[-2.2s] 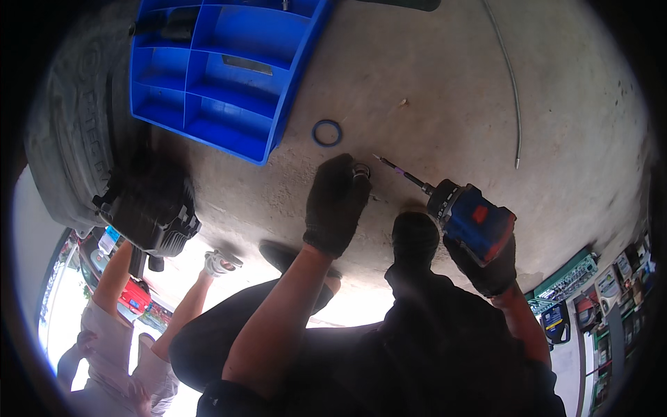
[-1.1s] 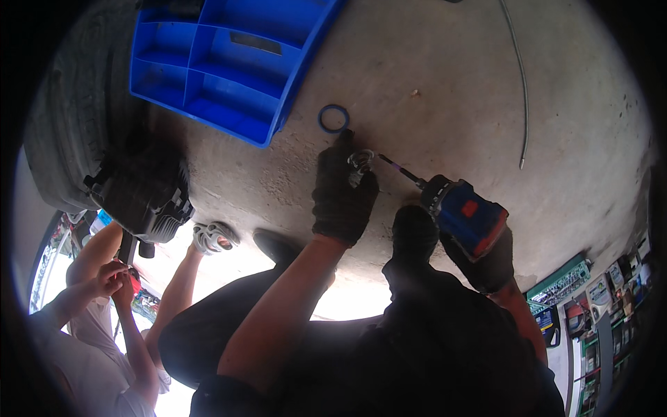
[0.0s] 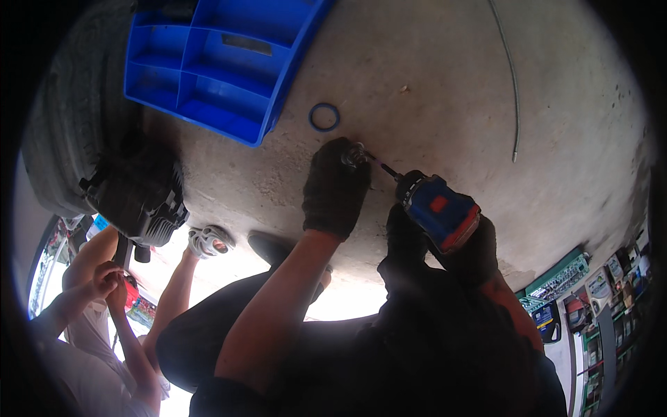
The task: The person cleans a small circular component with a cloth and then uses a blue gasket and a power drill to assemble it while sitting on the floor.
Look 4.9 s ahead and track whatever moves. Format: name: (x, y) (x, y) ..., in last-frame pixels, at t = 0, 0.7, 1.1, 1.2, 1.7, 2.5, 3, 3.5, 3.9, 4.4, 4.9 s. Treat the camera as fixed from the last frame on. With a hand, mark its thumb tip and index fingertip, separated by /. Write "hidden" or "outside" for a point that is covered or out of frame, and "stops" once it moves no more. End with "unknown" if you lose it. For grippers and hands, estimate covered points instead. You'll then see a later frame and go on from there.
blue and red cordless drill: (439, 210) (437, 218) (438, 213) (442, 210) (439, 215) (448, 205) (449, 193) (438, 211) (436, 209) (450, 193) (456, 180)
left hand: (360, 162)/(344, 143) (367, 159)/(346, 151) (368, 158)/(344, 156) (368, 160)/(345, 156) (370, 162)/(342, 155) (368, 158)/(346, 156) (371, 155)/(358, 151) (372, 161)/(361, 153) (371, 161)/(359, 155) (373, 158)/(354, 150) (368, 157)/(357, 157)
right hand: (423, 240)/(439, 202) (422, 245)/(438, 204) (419, 239)/(429, 203) (423, 232)/(424, 208) (423, 237)/(424, 209) (427, 225)/(428, 206) (438, 219)/(438, 184) (427, 229)/(433, 188) (431, 224)/(431, 186) (439, 223)/(434, 186) (444, 206)/(439, 183)

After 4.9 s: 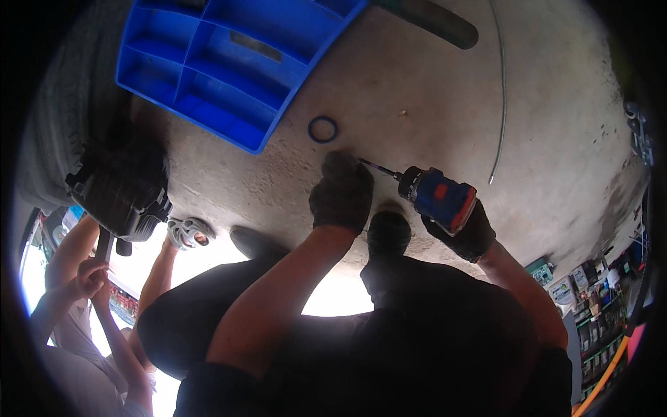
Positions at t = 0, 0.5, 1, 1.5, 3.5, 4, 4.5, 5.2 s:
blue and red cordless drill: (439, 198) (436, 200) (425, 212) (424, 214) (422, 205) (431, 197) (430, 196) (428, 187)
left hand: (360, 166)/(348, 164) (360, 166)/(348, 165) (363, 171)/(350, 169) (362, 168)/(351, 167) (356, 167)/(344, 161) (359, 167)/(344, 156) (361, 165)/(339, 149) (360, 153)/(341, 145)
right hand: (425, 219)/(423, 199) (424, 214)/(423, 190) (435, 206)/(424, 189) (442, 195)/(422, 186) (436, 199)/(419, 182) (425, 212)/(419, 189) (413, 217)/(421, 188) (411, 209)/(420, 181)

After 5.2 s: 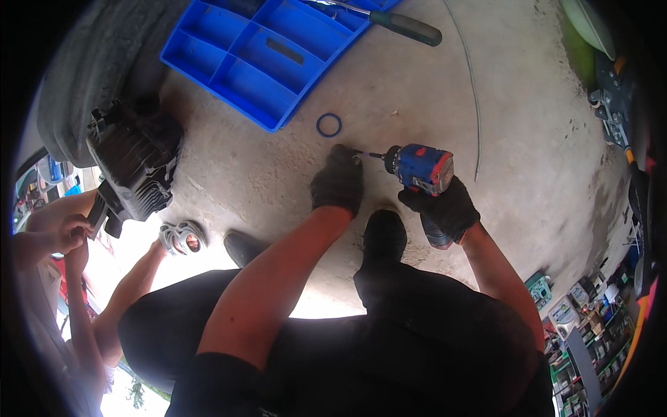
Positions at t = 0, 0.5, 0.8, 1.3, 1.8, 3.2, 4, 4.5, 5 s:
round metal thermostat valve: (356, 160) (358, 160) (357, 159) (354, 160) (354, 161) (413, 159) (439, 138) (447, 152) (449, 132)
blue and red cordless drill: (421, 169) (421, 169) (421, 169) (418, 168) (420, 169) (461, 241) stops
left hand: (358, 159)/(341, 152) (357, 159)/(345, 154) (358, 158)/(341, 154) (356, 160)/(338, 157) (356, 160)/(337, 157) (401, 170)/(408, 133) (436, 162)/(444, 110) (441, 173)/(456, 123) (461, 152)/(443, 102)
right hand: (407, 195)/(413, 175) (409, 193)/(422, 166) (408, 192)/(423, 165) (408, 193)/(422, 162) (410, 191)/(424, 160) (436, 170)/(431, 156) (462, 158)/(463, 132) (457, 173)/(467, 163) (466, 177)/(475, 152)

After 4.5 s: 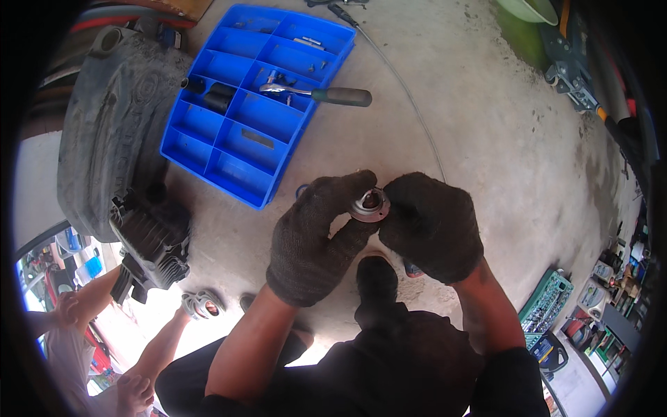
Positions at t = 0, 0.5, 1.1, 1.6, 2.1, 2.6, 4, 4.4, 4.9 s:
round metal thermostat valve: (369, 204) (361, 191) (310, 182) (363, 237) (364, 226) (355, 207) (299, 160) (238, 142) (198, 214)
left hand: (370, 221)/(367, 181) (365, 205)/(356, 166) (317, 205)/(325, 160) (358, 257)/(363, 188) (363, 229)/(373, 184) (355, 216)/(358, 173) (263, 167)/(316, 144) (243, 150)/(257, 125) (188, 318)/(201, 316)
right hand: (382, 217)/(391, 206) (385, 220)/(389, 197) (396, 243)/(392, 237) (406, 255)/(393, 226) (380, 222)/(380, 195) (377, 232)/(375, 202) (373, 195)/(366, 183) (379, 189)/(374, 182) (338, 195)/(335, 185)

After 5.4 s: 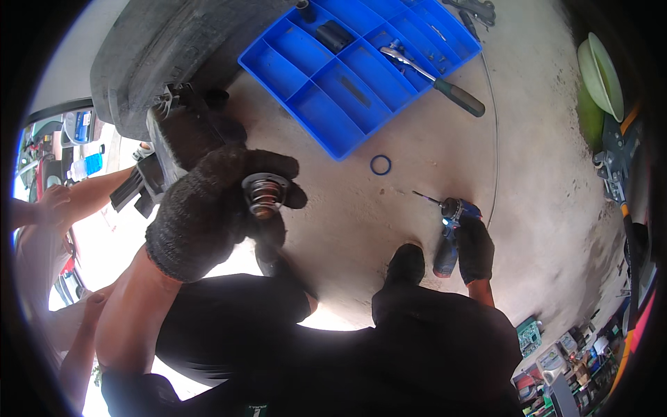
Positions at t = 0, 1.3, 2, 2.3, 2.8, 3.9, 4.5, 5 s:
round metal thermostat valve: (266, 194) (267, 224) (349, 304) (295, 282) (227, 269) (231, 235) (277, 263) (317, 257)
blue ring gasket: (380, 165) (384, 174) outside (619, 306) hidden hidden hidden outside
left hand: (233, 153)/(285, 173) (231, 219)/(284, 185) (334, 333)/(337, 29) (308, 335)/outside (272, 322)/(180, 128) (252, 347)/(228, 36) (285, 334)/(250, 63) (278, 390)/(257, 93)
right hand: (460, 228)/(460, 216) (412, 179)/(393, 163) (536, 285)/(523, 160) (604, 220)/(582, 106) unknown

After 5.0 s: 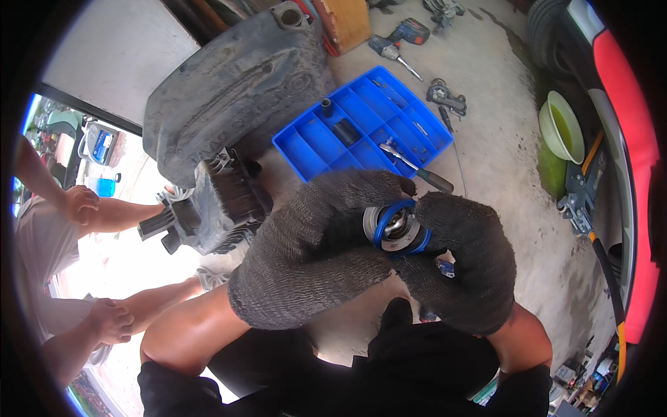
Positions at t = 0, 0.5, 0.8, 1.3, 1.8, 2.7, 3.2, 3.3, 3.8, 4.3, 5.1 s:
round metal thermostat valve: (391, 225) (393, 237) (392, 230) (389, 223) (388, 226) (396, 233) (395, 248) (394, 246) (397, 241) (398, 230) (401, 233)
blue ring gasket: (401, 226) (395, 230) (394, 232) (390, 226) (389, 227) (397, 234) (396, 242) (397, 242) (397, 241) (400, 230) (402, 233)
left hand: (380, 267)/(393, 192) (369, 254)/(383, 198) (371, 247)/(384, 197) (355, 228)/(375, 187) (359, 223)/(377, 189) (358, 236)/(370, 211) (358, 241)/(367, 217) (361, 247)/(370, 224) (372, 252)/(373, 235) (379, 235)/(374, 222) (375, 240)/(378, 219)
right hand: (405, 272)/(421, 210) (411, 257)/(414, 192) (421, 244)/(420, 194) (418, 231)/(420, 194) (417, 224)/(427, 186) (413, 238)/(424, 196) (398, 265)/(409, 217) (398, 270)/(408, 221) (418, 245)/(416, 211) (421, 229)/(415, 208) (415, 232)/(419, 213)

